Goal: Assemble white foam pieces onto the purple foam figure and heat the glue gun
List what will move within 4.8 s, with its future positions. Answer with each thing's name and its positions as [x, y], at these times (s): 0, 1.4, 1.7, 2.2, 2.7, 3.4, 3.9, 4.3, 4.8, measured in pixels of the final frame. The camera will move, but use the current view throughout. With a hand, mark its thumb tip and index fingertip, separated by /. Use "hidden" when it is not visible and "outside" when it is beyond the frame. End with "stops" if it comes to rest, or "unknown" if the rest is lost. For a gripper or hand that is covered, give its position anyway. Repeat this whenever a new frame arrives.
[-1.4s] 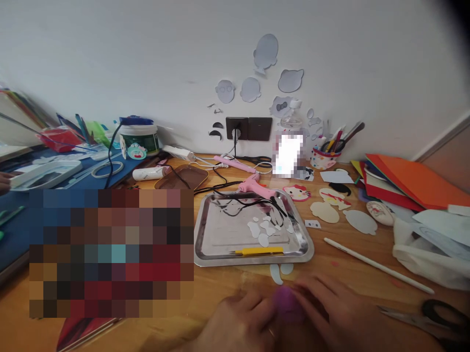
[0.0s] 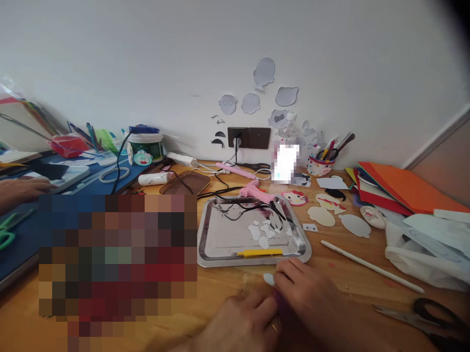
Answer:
white crescent foam piece: [269, 279] [311, 264] [317, 283] [301, 284] [284, 279] [284, 289] stops
left hand: [280, 315]/[270, 329] [271, 304]/[280, 300] [293, 322]/[288, 284] [295, 287]/[286, 282] [286, 277]/[281, 280] [274, 287]/[280, 286] stops
right hand: [286, 279]/[279, 291] [313, 269]/[313, 259] [315, 277]/[312, 274] [300, 286]/[300, 289] [309, 307]/[290, 296] [299, 309]/[281, 287] [296, 308]/[283, 291] [294, 306]/[281, 293] [294, 307]/[283, 284]

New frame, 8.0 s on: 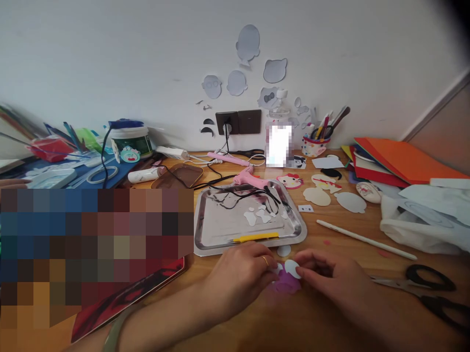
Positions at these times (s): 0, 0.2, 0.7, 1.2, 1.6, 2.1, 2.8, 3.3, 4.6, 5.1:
white crescent foam piece: [279, 267] [278, 266] [277, 262] [275, 261] stops
right hand: [297, 266]/[290, 265] [296, 265]/[287, 263] [300, 276]/[290, 266] [292, 277]/[290, 265] [304, 259]/[298, 267] [302, 260]/[295, 259] [300, 262]/[291, 259] [293, 276]/[288, 262] [296, 279]/[291, 269] [298, 275]/[289, 264]

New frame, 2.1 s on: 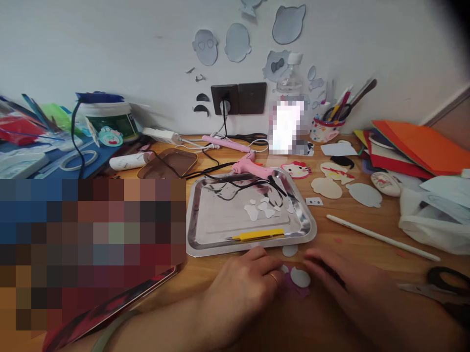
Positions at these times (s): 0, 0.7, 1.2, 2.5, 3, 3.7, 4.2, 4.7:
left hand: [283, 283]/[285, 283] [283, 284]/[285, 282] [282, 281]/[283, 280] [282, 283]/[283, 280] [282, 283]/[284, 281] [280, 281]/[288, 279] [278, 278]/[287, 276] [279, 277]/[286, 269]
right hand: [313, 264]/[303, 260] [312, 267]/[299, 261] [302, 281]/[296, 264] [305, 284]/[299, 272] [309, 281]/[297, 267] [307, 280]/[292, 267] [304, 280]/[294, 263] [312, 276]/[304, 263]

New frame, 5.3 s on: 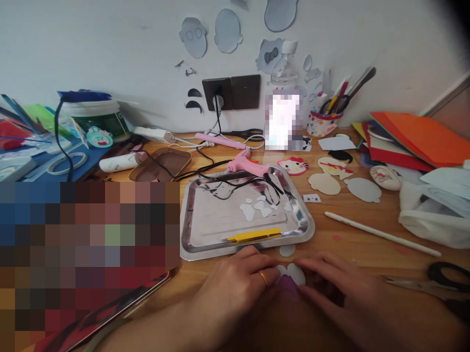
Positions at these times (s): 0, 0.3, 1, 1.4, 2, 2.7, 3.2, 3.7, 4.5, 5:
white crescent foam piece: [281, 270] [280, 269] [278, 266] [277, 266] [275, 267] [271, 270] stops
left hand: [281, 285]/[286, 278] [278, 284]/[285, 277] [275, 281]/[282, 273] [275, 282]/[281, 276] [274, 277]/[275, 276] [261, 255]/[273, 246] [238, 200]/[245, 197] [261, 213]/[257, 213] [270, 209]/[272, 209] [264, 199]/[267, 202]
right hand: [306, 281]/[292, 265] [307, 280]/[292, 263] [302, 277]/[289, 260] [300, 278]/[288, 261] [296, 277]/[288, 267] [322, 263]/[307, 256] [333, 268]/[321, 254] [336, 269]/[321, 256] [337, 268]/[320, 261] [335, 273]/[318, 259]

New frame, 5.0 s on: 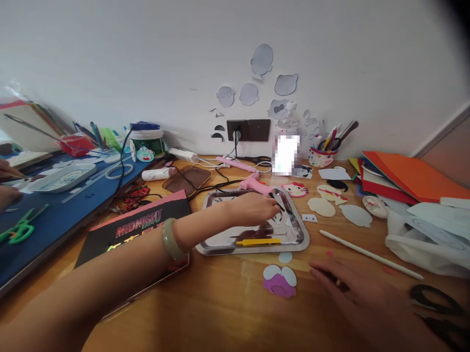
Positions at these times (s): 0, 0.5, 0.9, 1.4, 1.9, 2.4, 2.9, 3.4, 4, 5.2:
white lobed foam piece: hidden [298, 258] [291, 265] [278, 270] stops
left hand: [268, 212]/[270, 215] [296, 250]/[289, 248] [281, 258]/[282, 262] [264, 269]/[268, 274] [263, 267]/[266, 274] [241, 216]/[244, 218] [240, 208]/[241, 210] [246, 218]/[248, 217] [255, 221]/[259, 219] [254, 227]/[255, 226]
right hand: [320, 274]/[309, 265] [315, 277]/[309, 250] [309, 279]/[302, 261] [294, 281]/[287, 268] [293, 280]/[287, 267] [327, 254]/[322, 246] [326, 262]/[320, 252] [320, 270]/[312, 264] [321, 271]/[311, 265] unknown

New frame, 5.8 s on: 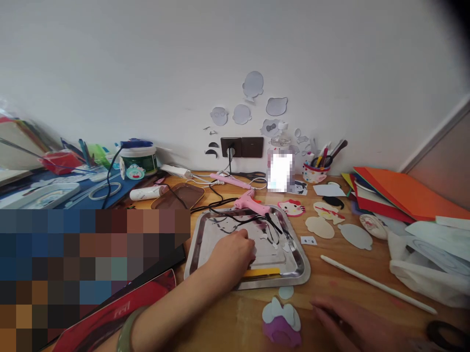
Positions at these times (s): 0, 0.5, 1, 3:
left hand: [251, 251]/[249, 256] [250, 252]/[249, 253] [250, 253]/[250, 245] [268, 248]/[266, 235]

